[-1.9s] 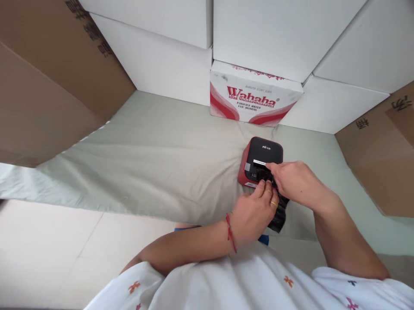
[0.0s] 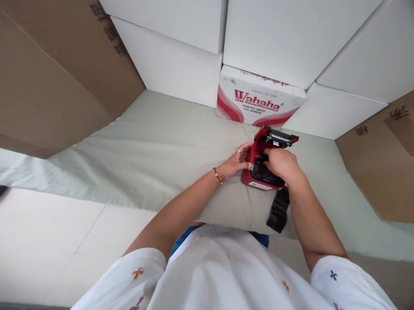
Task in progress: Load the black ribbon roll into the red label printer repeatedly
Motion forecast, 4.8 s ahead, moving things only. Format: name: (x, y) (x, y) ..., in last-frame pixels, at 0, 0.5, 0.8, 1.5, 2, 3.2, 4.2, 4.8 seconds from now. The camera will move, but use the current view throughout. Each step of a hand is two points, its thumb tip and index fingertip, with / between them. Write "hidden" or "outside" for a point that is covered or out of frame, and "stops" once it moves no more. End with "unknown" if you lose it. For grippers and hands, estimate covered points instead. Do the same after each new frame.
black ribbon roll: (262, 169) (281, 198) (293, 214) stops
black ribbon roll: (279, 210) (279, 210) (281, 208) (279, 183) (261, 170) (277, 168) hidden hidden
left hand: (254, 167)/(255, 144) (254, 166)/(255, 144) (253, 166)/(255, 144) (253, 166)/(254, 145) (253, 166)/(255, 146) (258, 196)/(264, 180) (259, 202)/(268, 184) (261, 199)/(269, 181)

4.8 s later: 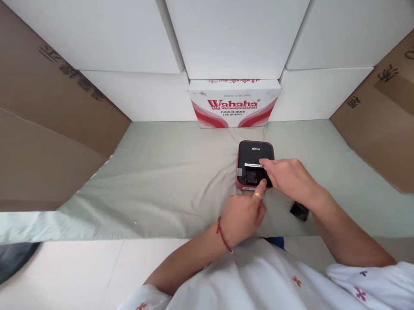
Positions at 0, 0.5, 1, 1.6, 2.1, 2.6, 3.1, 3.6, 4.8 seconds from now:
black ribbon roll: (299, 209) (299, 209) (299, 209) (299, 209) (299, 209) (304, 196) (308, 192) (257, 164) (253, 164)
black ribbon roll: hidden hidden hidden (252, 165) (282, 187) (275, 203) stops
left hand: (258, 203)/(263, 181) (239, 171)/(233, 148) (241, 173)/(235, 145) (241, 172)/(239, 153) (241, 172)/(240, 153) (241, 171)/(239, 154) (241, 171)/(239, 154) (242, 171)/(240, 153) (263, 198)/(264, 179)
right hand: (272, 171)/(263, 168) (274, 192)/(260, 184) (272, 188)/(259, 185) (258, 162)/(254, 158) (292, 180)/(291, 173) (306, 180)/(305, 175) (310, 194)/(303, 186) (259, 162)/(252, 155) (273, 145)/(267, 135)

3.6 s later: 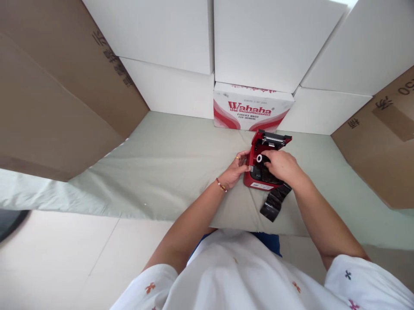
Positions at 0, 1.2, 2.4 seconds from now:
left hand: (252, 168)/(250, 153) (269, 195)/(271, 178) (270, 201)/(275, 184)
right hand: (267, 163)/(261, 156) (284, 148)/(279, 139) (277, 176)/(266, 173)

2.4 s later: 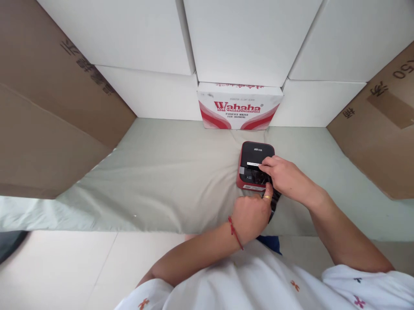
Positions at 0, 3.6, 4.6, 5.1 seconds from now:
black ribbon roll: (275, 201) (291, 194) (253, 164) (259, 168)
right hand: (269, 176)/(258, 174) (290, 185)/(285, 178) (253, 158)/(249, 153) (285, 139)/(281, 144)

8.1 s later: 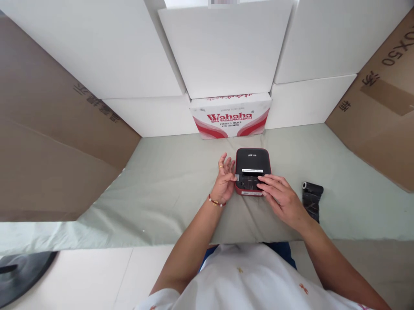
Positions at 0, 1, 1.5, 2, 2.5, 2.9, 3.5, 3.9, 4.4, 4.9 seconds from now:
black ribbon roll: (312, 199) (312, 199) (312, 199) (312, 199) (312, 201) (329, 223) (254, 170) (252, 172) stops
black ribbon roll: hidden (249, 167) (251, 167) (293, 186) (273, 208) stops
left hand: (235, 180)/(225, 154) (237, 178)/(235, 162) (237, 179)/(236, 163) (232, 168)/(229, 167) (229, 162)/(229, 166) (223, 164)/(220, 170) (224, 163)/(221, 169) (226, 163)/(226, 168) (257, 198)/(260, 183) (256, 195)/(260, 184)
right hand: (265, 192)/(255, 186) (257, 167)/(254, 164) (258, 166)/(252, 160) (296, 183)/(295, 176) (316, 190)/(314, 185) (336, 215)/(320, 203) (257, 164)/(254, 157) (253, 165)/(250, 157) (266, 189)/(259, 186) (274, 180)/(267, 178)

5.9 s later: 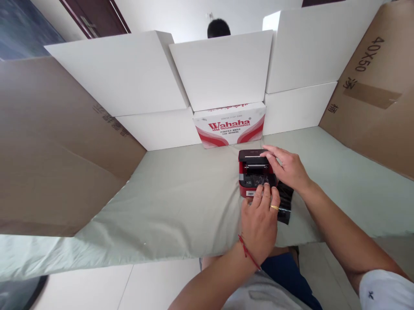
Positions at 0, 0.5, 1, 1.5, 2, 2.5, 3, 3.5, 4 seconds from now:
black ribbon roll: (257, 179) hidden hidden hidden (254, 174) (255, 174) (310, 196) (304, 212) (304, 212)
black ribbon roll: (284, 203) (284, 203) (284, 203) (284, 203) (284, 203) (284, 203) (284, 203) (286, 206) (256, 178)
left hand: (271, 204)/(275, 188) (275, 209)/(277, 192) (262, 193)/(267, 187) (242, 176)/(234, 155) (243, 176)/(237, 160) (242, 176)/(238, 162) stops
right hand: (268, 155)/(259, 148) (269, 180)/(266, 179) (275, 186)/(261, 185) (276, 193)/(264, 183) (264, 167)/(258, 168) (256, 169)/(254, 166) (313, 187)/(314, 188) (291, 188)/(286, 187) (257, 165)/(253, 161)

